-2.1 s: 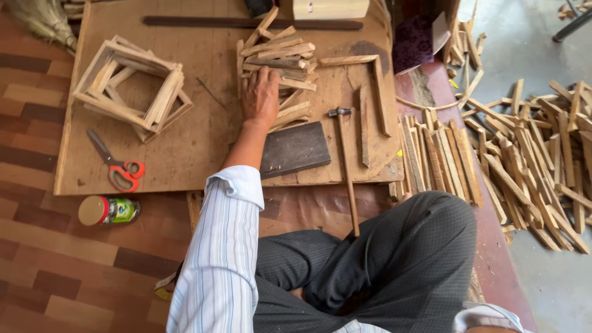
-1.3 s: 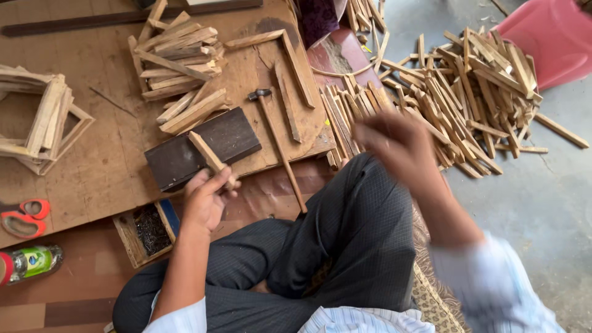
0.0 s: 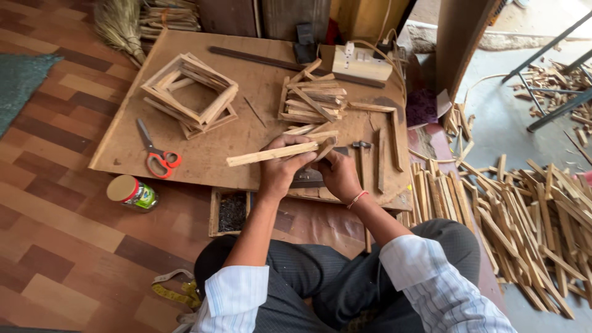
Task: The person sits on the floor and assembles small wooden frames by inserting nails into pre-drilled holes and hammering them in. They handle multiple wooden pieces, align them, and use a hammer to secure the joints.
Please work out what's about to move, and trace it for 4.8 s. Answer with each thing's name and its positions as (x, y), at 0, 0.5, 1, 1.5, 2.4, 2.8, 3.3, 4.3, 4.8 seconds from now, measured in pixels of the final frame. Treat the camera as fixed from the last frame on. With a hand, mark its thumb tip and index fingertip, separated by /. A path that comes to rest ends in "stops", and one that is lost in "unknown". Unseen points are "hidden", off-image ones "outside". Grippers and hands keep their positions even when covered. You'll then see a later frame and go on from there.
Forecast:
hammer with wooden handle: (364, 179) (364, 179) (364, 179) (364, 179) (400, 149) (401, 147) (421, 136) (372, 179) (375, 179)
short wooden stick: (324, 151) (311, 155) (313, 156) (312, 154) (315, 154) (314, 154) (316, 155) (315, 147) (353, 99)
long wooden stick: (273, 154) (279, 140) (272, 142) (273, 144) (285, 131) (281, 133) (282, 134) (274, 117) (386, 131)
left hand: (313, 153)/(309, 143) (317, 142)/(317, 130) (312, 142)/(310, 131) (312, 138)/(309, 131) (326, 131)/(321, 126) (323, 131)/(319, 127) (323, 130)/(323, 127) (317, 130)/(317, 118) (334, 145)/(335, 144)
right hand: (320, 164)/(316, 159) (311, 161)/(314, 160) (314, 162)/(313, 158) (320, 169)/(324, 158) (437, 213)/(439, 194) (442, 211)/(444, 192) (442, 208)/(445, 192) (368, 204)/(375, 197) (382, 152)/(385, 156)

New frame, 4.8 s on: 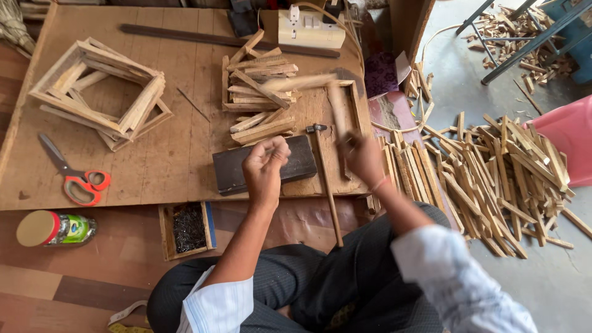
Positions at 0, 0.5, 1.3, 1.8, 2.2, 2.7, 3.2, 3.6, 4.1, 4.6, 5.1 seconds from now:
hammer with wooden handle: (327, 182) (327, 182) (327, 182) (327, 182) (327, 182) (327, 182) (327, 182) (327, 182) (327, 182) (327, 182) (345, 144)
short wooden stick: (298, 82) (344, 64) (384, 223) (370, 233) (372, 229) (367, 261) (359, 320) hidden hidden hidden (273, 150)
long wooden stick: (339, 116) (365, 111) (352, 158) (340, 203) (345, 204) (333, 209) (313, 218) (241, 131) (222, 135) stops
L-shaped wooden half frame: (354, 94) (354, 94) (287, 228) (277, 261) (277, 264) (294, 285) (283, 280) (210, 190) (201, 173) (211, 185) (210, 199)
left hand: (282, 143)/(284, 142) (312, 160)/(313, 155) (293, 187)/(286, 168) (282, 213)/(287, 188) (294, 215)/(295, 196) (358, 238)/(353, 218) (358, 246)/(373, 229) (305, 143)/(302, 128) (271, 137)/(271, 125) (274, 132)/(272, 123) (277, 126)/(270, 123)
right hand: (336, 140)/(341, 143) (358, 120)/(359, 127) (359, 250)/(356, 235) (343, 255)/(347, 245) (341, 251)/(345, 240) (358, 224)/(358, 206) (374, 259)/(353, 235) (288, 160)/(284, 154) (272, 153)/(275, 148) (284, 160)/(290, 146) (359, 190)/(351, 190)

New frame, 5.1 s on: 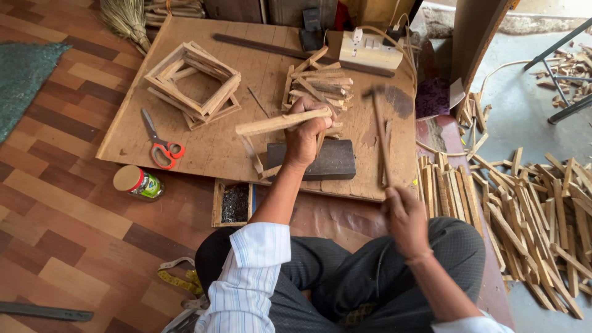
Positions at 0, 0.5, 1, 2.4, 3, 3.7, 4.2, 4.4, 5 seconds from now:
hammer with wooden handle: (384, 148) (384, 141) (414, 120) (365, 205) (365, 205) (365, 205) (363, 191) (382, 174) (384, 120)
short wooden stick: (320, 141) (318, 142) (318, 140) (338, 149) (245, 148) (243, 148) (241, 145) (240, 148) (239, 150)
long wooden stick: (282, 121) (280, 121) (281, 122) (329, 106) (266, 164) (268, 164) (270, 164) (271, 165) (275, 167)
L-shaped wooden half frame: (262, 173) (260, 172) (260, 173) (260, 134) (311, 123) (307, 117) (308, 112) stops
left hand: (327, 121)/(321, 118) (323, 117)/(319, 116) (324, 118)/(319, 115) (309, 119)/(313, 115) (319, 128)/(318, 116) (314, 123)/(316, 114) (316, 120)/(315, 114) (316, 118)/(315, 113) (318, 115)/(315, 112)
right hand: (391, 194)/(383, 195) (431, 194)/(429, 176) (434, 186)/(433, 167) (360, 138)/(362, 129) (317, 140)/(320, 138) (315, 139)/(319, 138) (355, 192)/(364, 191) (381, 204)/(371, 204) (426, 181)/(422, 161)

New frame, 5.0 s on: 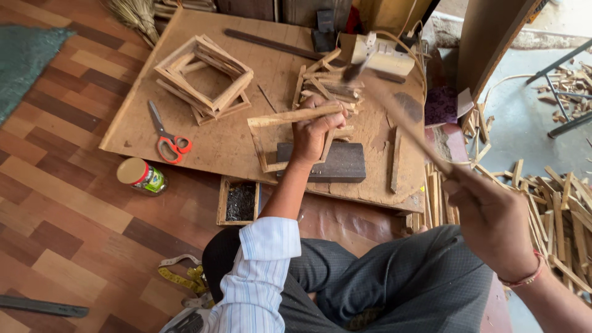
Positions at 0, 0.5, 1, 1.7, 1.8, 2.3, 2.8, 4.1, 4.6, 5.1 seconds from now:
hammer with wooden handle: (407, 125) (394, 140) (413, 153) (370, 178) stops
short wooden stick: (258, 147) (258, 149) (254, 133) (166, 52) stops
long wooden stick: (282, 166) (281, 168) (284, 162) (177, 86) stops
L-shaped wooden half frame: (326, 110) (326, 111) (313, 99) (240, 60) (242, 65) stops
short wooden stick: hidden hidden hidden (326, 132) (326, 132) (332, 135) (317, 133) (363, 149) (340, 147) hidden
long wooden stick: hidden hidden hidden hidden hidden hidden hidden (301, 143) (297, 132) (298, 130)
left hand: (338, 116)/(334, 113) (338, 115)/(333, 114) (335, 101)/(334, 95) (260, 98)/(255, 69) (297, 113)/(298, 99) (317, 133)/(316, 133) (319, 143)/(320, 135) (345, 149)/(342, 135) (339, 140)/(339, 126) (335, 136)/(337, 123)
right hand: (445, 187)/(442, 168) (437, 185)/(437, 168) (418, 195)/(412, 193) (369, 201)/(369, 199) (370, 199)/(370, 196) (440, 181)/(438, 178) (436, 231)/(438, 230) (350, 160)/(348, 154) (327, 156)/(326, 152) (325, 155)/(325, 153)

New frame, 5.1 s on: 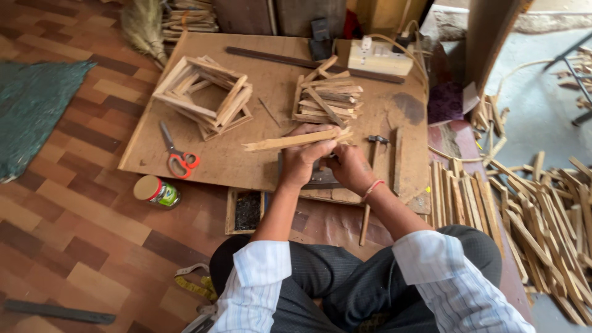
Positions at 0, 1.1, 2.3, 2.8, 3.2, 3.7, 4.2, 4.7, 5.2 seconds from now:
hammer with wooden handle: (373, 171) (392, 166) (393, 152) (398, 154) (383, 198) (366, 210) stops
short wooden stick: hidden (324, 156) (322, 154) (323, 155) (320, 165) (339, 108) (392, 108) stops
long wooden stick: (291, 141) (289, 134) (285, 137) (284, 136) (269, 138) (384, 138) (418, 139) stops
short wooden stick: (325, 106) (325, 106) (325, 106) (325, 106) (325, 106) (325, 106) (323, 107) (328, 107) (347, 149)
long wooden stick: (398, 160) (398, 160) (398, 160) (398, 160) (398, 160) (398, 160) (398, 160) (401, 143) (300, 138)
left hand: (328, 144)/(329, 131) (330, 132)/(326, 128) (325, 129)/(321, 126) (325, 130)/(319, 127) (318, 122)/(315, 117) (367, 151)/(365, 146) (343, 120)/(330, 122) (339, 125)/(337, 123) (342, 144)/(337, 132)
right hand: (324, 162)/(323, 160) (393, 194)/(383, 197) (427, 203)/(430, 185) (430, 203)/(432, 192) (385, 217)/(379, 218) (391, 182)/(395, 187) (402, 166)/(414, 165) (387, 164)/(395, 150) (331, 161)/(333, 160)

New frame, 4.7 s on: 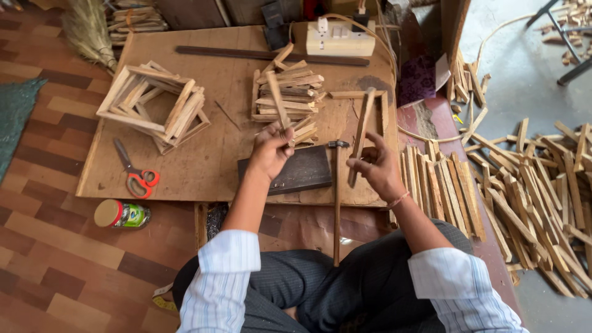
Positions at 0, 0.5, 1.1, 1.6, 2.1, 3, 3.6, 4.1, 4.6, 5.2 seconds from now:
hammer with wooden handle: (337, 199) (337, 199) (337, 199) (337, 199) (337, 199) (353, 184) (344, 153) (375, 116) (362, 125) (371, 130)
short wooden stick: (279, 106) (302, 152) (282, 159) (274, 157) (273, 158) (268, 168) (268, 169) (270, 167) hidden hidden
long wooden stick: (362, 137) (240, 153) (236, 153) (224, 151) (221, 150) (229, 151) (231, 154) (235, 148) (238, 151) (238, 152)
left hand: (291, 126)/(290, 124) (285, 155)/(279, 141) (276, 152)/(277, 135) (266, 148)/(265, 133) (265, 147)/(265, 134) (271, 140)/(269, 138) (274, 140)/(270, 137) (277, 138)/(274, 135) (281, 138)/(277, 135) (279, 140)/(278, 131)
right hand: (349, 160)/(356, 144) (287, 166)/(289, 165) (283, 167)/(283, 164) (275, 168)/(283, 163) (277, 167)/(284, 163) (350, 206)/(339, 211) (380, 206)/(377, 181) (398, 193)/(395, 170) (398, 191)/(397, 167) (393, 204)/(389, 184)

